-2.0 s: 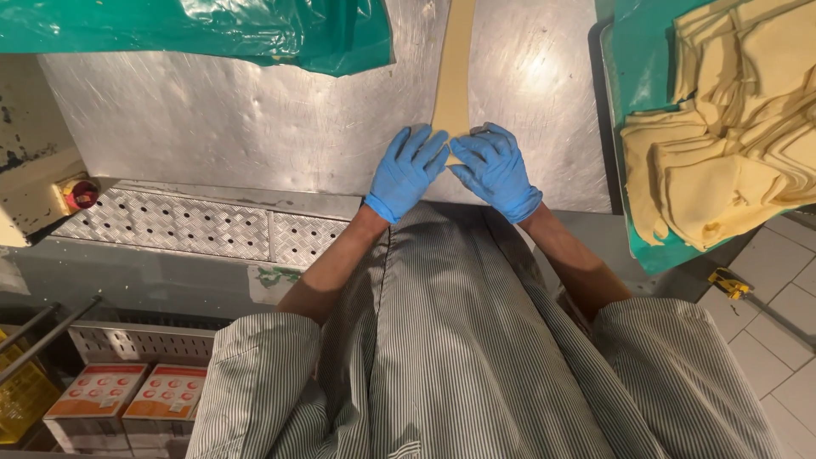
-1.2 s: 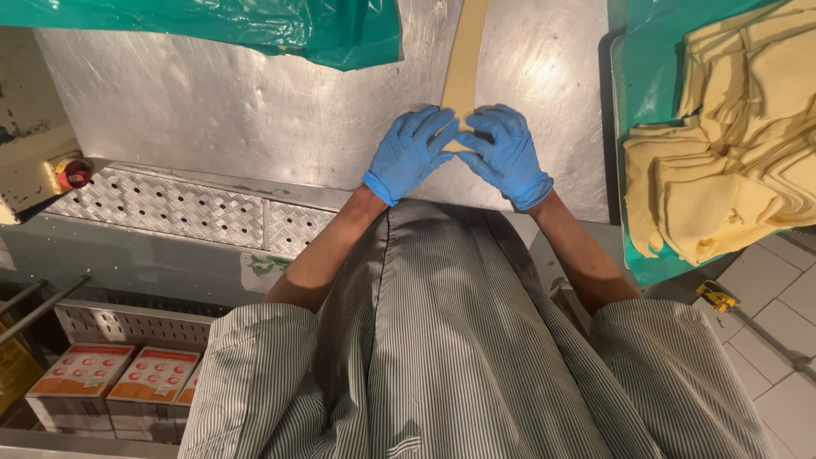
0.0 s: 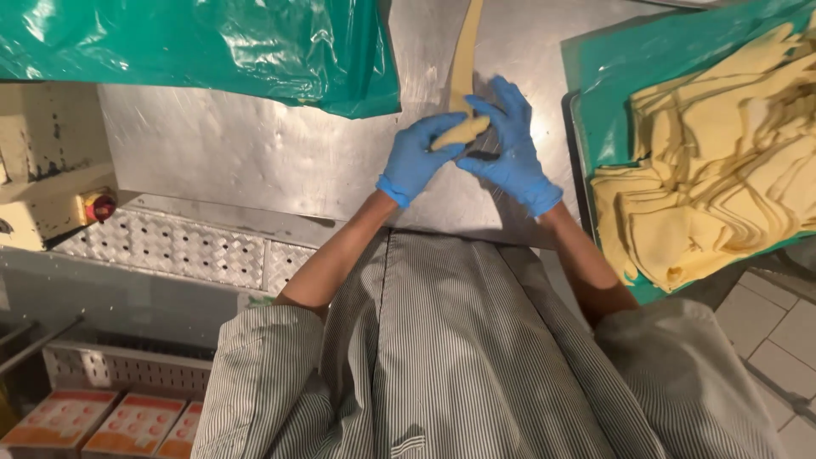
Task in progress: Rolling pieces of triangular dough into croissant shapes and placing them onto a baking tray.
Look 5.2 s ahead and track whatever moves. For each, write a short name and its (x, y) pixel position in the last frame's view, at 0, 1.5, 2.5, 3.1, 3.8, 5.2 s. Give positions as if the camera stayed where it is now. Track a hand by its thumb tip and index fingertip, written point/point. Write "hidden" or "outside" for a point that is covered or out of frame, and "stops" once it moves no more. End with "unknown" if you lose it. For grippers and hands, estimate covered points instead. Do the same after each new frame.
croissant dough triangle: (462, 125) (453, 296) (474, 305) (428, 291) (191, 181) (153, 55)
left hand: (460, 148)/(460, 115) (433, 311)/(452, 271) (451, 326)/(471, 278) (411, 316)/(435, 268) (166, 207)/(195, 151) (121, 82)/(144, 21)
right hand: (456, 155)/(479, 95) (468, 323)/(486, 304) (492, 323)/(509, 309) (448, 315)/(461, 301) (200, 193)/(218, 174) (147, 15)/outside

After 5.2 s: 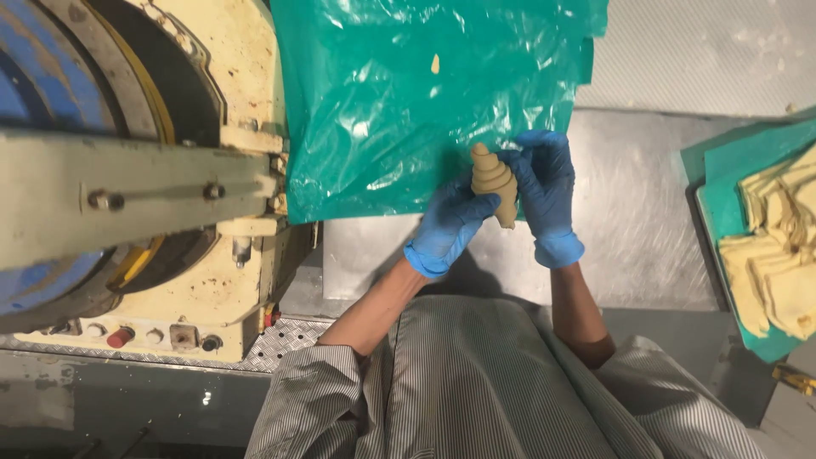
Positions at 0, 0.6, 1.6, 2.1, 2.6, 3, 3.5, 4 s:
croissant dough triangle: (493, 182) outside hidden hidden outside stops
left hand: (491, 202)/(497, 162) outside (540, 222)/(540, 211) (610, 259)/(619, 237) (597, 256)/(599, 238) (598, 249)/(599, 234) (605, 275)/(612, 227) (604, 269)/(619, 226)
right hand: (509, 160)/(521, 143) (590, 56)/(632, 17) outside outside outside outside outside outside

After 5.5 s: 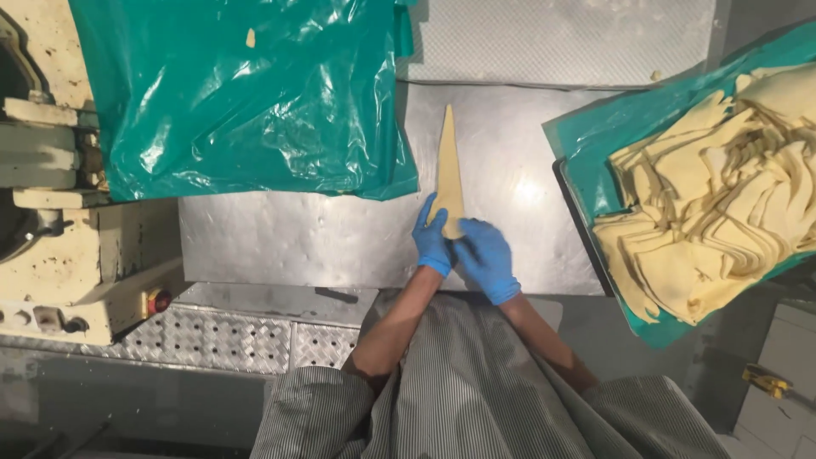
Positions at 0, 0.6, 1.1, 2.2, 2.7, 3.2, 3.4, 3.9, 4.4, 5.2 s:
croissant dough triangle: (449, 185) (437, 210) (431, 194) (431, 161) (440, 177) (433, 181) (438, 192) (443, 191) (444, 186) (432, 183)
left hand: (444, 209)/(434, 192) (426, 259)/(415, 245) (469, 270)/(448, 223) (470, 262)/(453, 218) (439, 275)/(430, 235) (423, 245)/(429, 229) (427, 270)/(430, 249) (444, 275)/(439, 241) (433, 252)/(440, 227) (443, 237)/(445, 216)
right hand: (457, 240)/(459, 223) (434, 190)/(428, 187) (424, 164)/(420, 162) (443, 25)/(442, 31) (448, 264)/(446, 234) (454, 236)/(443, 225) (453, 264)/(449, 247) (448, 272)/(447, 246) (447, 247)/(449, 224) (453, 245)/(451, 231)

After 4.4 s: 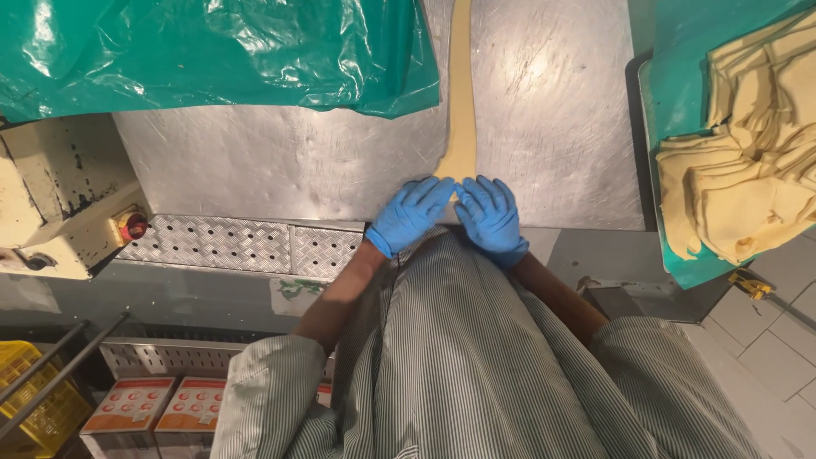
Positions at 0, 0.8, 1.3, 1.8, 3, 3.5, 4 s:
croissant dough triangle: (460, 134) (447, 130) (467, 160) (474, 129) stops
left hand: (438, 213)/(450, 186) (453, 199)/(458, 174) (447, 208)/(444, 190) (468, 195)/(458, 178) (457, 229)/(460, 194) (448, 203)/(452, 189) (462, 239)/(458, 196)
right hand: (456, 209)/(462, 183) (464, 211)/(466, 196) (496, 75)/(467, 70) outside (464, 229)/(466, 201) (474, 196)/(469, 187) (463, 228)/(468, 198)

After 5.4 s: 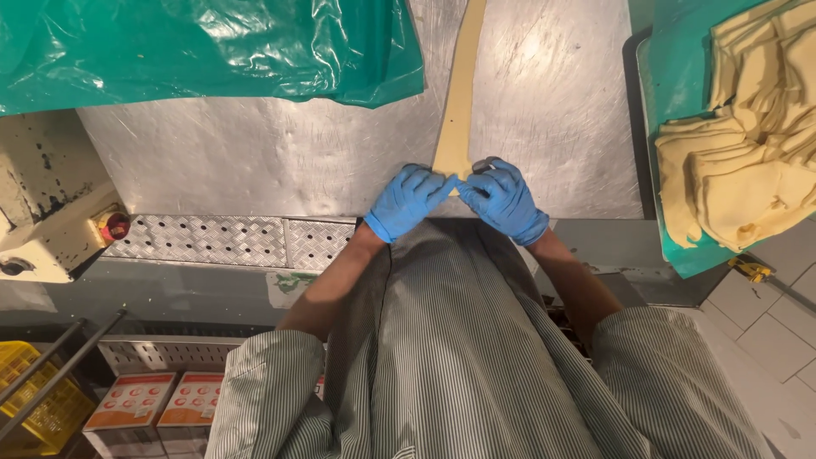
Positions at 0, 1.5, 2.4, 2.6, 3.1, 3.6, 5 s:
croissant dough triangle: (454, 128) (446, 121) (444, 114) (447, 114) (447, 109) (438, 131) (381, 261)
left hand: (436, 194)/(454, 178) (439, 179)/(442, 157) (439, 174)/(441, 150) (439, 173)/(443, 146) (440, 171)/(449, 132) (424, 145)/(428, 115) (365, 287)/(382, 231)
right hand: (466, 193)/(459, 186) (450, 183)/(450, 162) (448, 175)/(450, 151) (447, 170)/(458, 147) (448, 169)/(451, 146) (434, 178)/(435, 118) (407, 280)/(416, 258)

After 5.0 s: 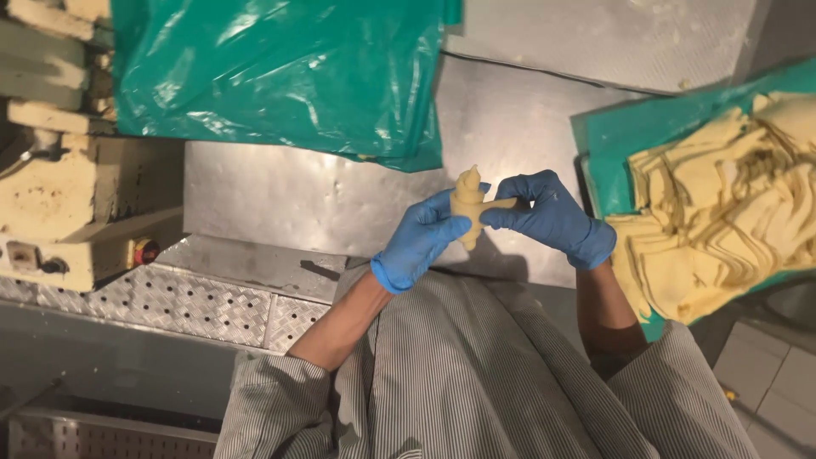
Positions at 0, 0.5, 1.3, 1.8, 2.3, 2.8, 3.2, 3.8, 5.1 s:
croissant dough triangle: (469, 204) (225, 220) outside outside outside outside outside outside outside
left hand: (459, 217)/(469, 187) (199, 241)/(211, 199) outside outside outside outside outside outside/(27, 118) outside
right hand: (488, 216)/(492, 206) (254, 233)/(257, 212) outside outside outside outside outside outside/(17, 54) (715, 62)/(703, 67)

